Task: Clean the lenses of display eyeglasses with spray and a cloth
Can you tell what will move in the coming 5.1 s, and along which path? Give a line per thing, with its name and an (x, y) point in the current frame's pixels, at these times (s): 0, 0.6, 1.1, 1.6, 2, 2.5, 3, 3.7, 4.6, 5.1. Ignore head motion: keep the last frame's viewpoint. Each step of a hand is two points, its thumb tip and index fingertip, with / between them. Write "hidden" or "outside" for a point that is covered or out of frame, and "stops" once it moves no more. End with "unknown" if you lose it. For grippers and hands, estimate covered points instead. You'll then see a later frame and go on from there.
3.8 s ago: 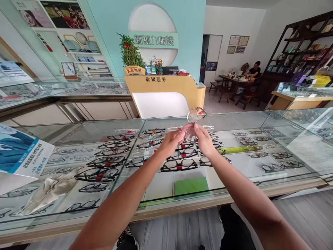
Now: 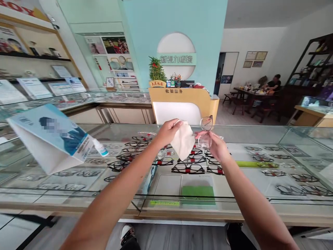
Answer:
clear-framed eyeglasses: (206, 132) (203, 132) (213, 128) (210, 129) (197, 136) (196, 138) stops
cream cleaning cloth: (183, 140) (191, 150) (199, 142) (189, 137) (191, 131) (193, 132) (192, 133) (191, 134) stops
left hand: (184, 122)/(178, 130) (193, 131)/(192, 136) (193, 138)/(192, 139) (187, 130)/(186, 128) (192, 130)/(186, 132) (191, 129)/(190, 137) (197, 134)/(194, 135) (198, 138)/(193, 140) (191, 130)/(194, 134) (199, 138)/(196, 135)
right hand: (208, 131)/(198, 135) (206, 131)/(198, 137) (215, 127)/(206, 130) (210, 129)/(201, 134) (197, 137)/(190, 144) (195, 138)/(189, 147) (194, 140)/(188, 149) (195, 141)/(188, 151) (195, 141)/(190, 148) (193, 142)/(190, 152)

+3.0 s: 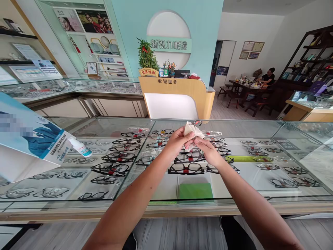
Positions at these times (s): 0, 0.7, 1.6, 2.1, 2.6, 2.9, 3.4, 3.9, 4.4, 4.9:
left hand: (197, 132)/(193, 133) (198, 137)/(192, 138) (191, 128)/(193, 131) (200, 137)/(195, 133) (190, 127)/(189, 136) (192, 136)/(193, 133) (191, 128)/(190, 138) (197, 140)/(195, 135) (190, 129)/(190, 137) (199, 138)/(193, 138)
right hand: (194, 139)/(186, 148) (194, 140)/(186, 150) (194, 139)/(188, 147) (193, 141)/(189, 152) (192, 141)/(189, 153) (196, 139)/(193, 150) (193, 144)/(187, 155) (196, 139)/(191, 150) (195, 141)/(190, 153) (195, 141)/(189, 155)

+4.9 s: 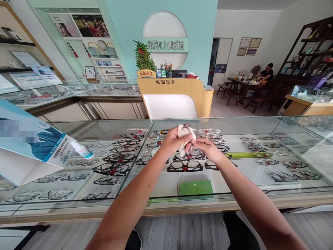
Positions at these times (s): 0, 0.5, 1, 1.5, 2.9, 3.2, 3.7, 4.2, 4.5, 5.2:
clear-framed eyeglasses: (192, 140) (193, 138) (191, 140) (204, 127) (197, 128) (198, 128) (197, 129) (198, 128) (198, 128) (203, 125)
cream cleaning cloth: (186, 135) (188, 137) (186, 137) (190, 135) (193, 139) (195, 143) (194, 142) (195, 143) (194, 143) (196, 140)
left hand: (195, 136)/(191, 136) (190, 134)/(191, 133) (189, 127)/(189, 135) (187, 126)/(192, 128) (200, 136)/(198, 138) (195, 133)/(198, 137) (203, 140)/(200, 140) (196, 137)/(200, 139) (201, 145)/(201, 141) (192, 131)/(194, 133)
right hand: (191, 139)/(187, 153) (196, 135)/(191, 148) (191, 140)/(186, 152) (206, 126)/(196, 133) (197, 130)/(184, 132) (199, 129)/(188, 130) (198, 128)/(186, 129) (200, 128)/(190, 131) (200, 129)/(189, 131) (206, 125)/(198, 126)

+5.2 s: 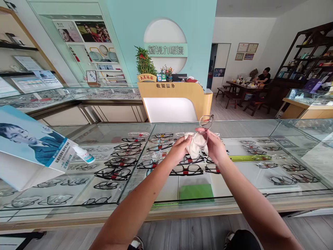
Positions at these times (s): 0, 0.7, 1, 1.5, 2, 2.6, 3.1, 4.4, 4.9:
clear-framed eyeglasses: (203, 130) (202, 130) (194, 129) (191, 94) (188, 90) (189, 90) (189, 90) (180, 89) (179, 89)
cream cleaning cloth: (196, 144) (180, 136) (179, 130) (161, 105) (157, 104) (158, 105) (157, 108) (146, 104) (148, 105)
left hand: (192, 135)/(195, 137) (189, 132)/(184, 142) (194, 137)/(185, 114) (187, 106)/(169, 78) (183, 101)/(158, 77) (183, 103)/(157, 73) (181, 103)/(154, 73) (173, 101)/(150, 73) (171, 100)/(149, 73)
right hand: (206, 129)/(198, 131) (205, 130)/(196, 136) (198, 126)/(197, 141) (208, 93)/(204, 86) (195, 103)/(206, 73) (197, 103)/(213, 68) (199, 105)/(213, 72) (192, 104)/(206, 76) (191, 103)/(205, 73)

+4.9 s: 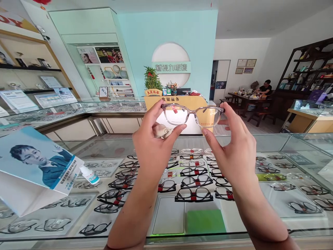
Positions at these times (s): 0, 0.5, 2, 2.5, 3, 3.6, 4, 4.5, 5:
clear-framed eyeglasses: (192, 115) (200, 116) (196, 114) (193, 114) (197, 114) (202, 115) (194, 136) (191, 145) (191, 143)
cream cleaning cloth: (161, 131) (173, 133) (168, 130) (160, 125) (171, 129) (170, 131) (173, 145) (174, 153) (175, 153)
left hand: (184, 125)/(164, 101) (194, 126)/(173, 105) (190, 123)/(168, 103) (183, 122)/(167, 101) (192, 124)/(172, 104) (193, 126)/(172, 104) (187, 141)/(174, 127) (185, 149)/(174, 137) (188, 148)/(175, 136)
right hand: (205, 130)/(218, 101) (209, 127)/(217, 103) (209, 125)/(219, 101) (206, 126)/(217, 104) (207, 124)/(215, 102) (244, 115)/(232, 103) (219, 131)/(213, 130) (214, 139)/(208, 138) (210, 140)/(204, 139)

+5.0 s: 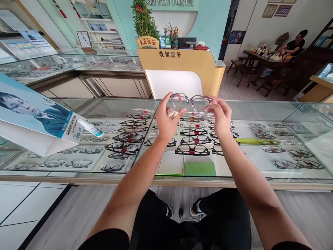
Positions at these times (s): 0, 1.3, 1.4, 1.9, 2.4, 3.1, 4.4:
clear-framed eyeglasses: (190, 103) (192, 106) (193, 105) (190, 108) (194, 115) (198, 106) hidden
cream cleaning cloth: (172, 113) (173, 114) (173, 113) (173, 114) (178, 118) (175, 112) (151, 148)
left hand: (186, 109)/(172, 94) (188, 112)/(175, 96) (188, 112)/(175, 95) (189, 113)/(176, 97) (193, 122)/(186, 103) (190, 109)/(185, 109) (154, 153)/(153, 153)
right hand: (212, 99)/(206, 99) (213, 99)/(204, 101) (213, 99)/(204, 102) (207, 107)/(204, 107) (198, 116)/(199, 118) (199, 108)/(197, 111) (202, 106)/(207, 119)

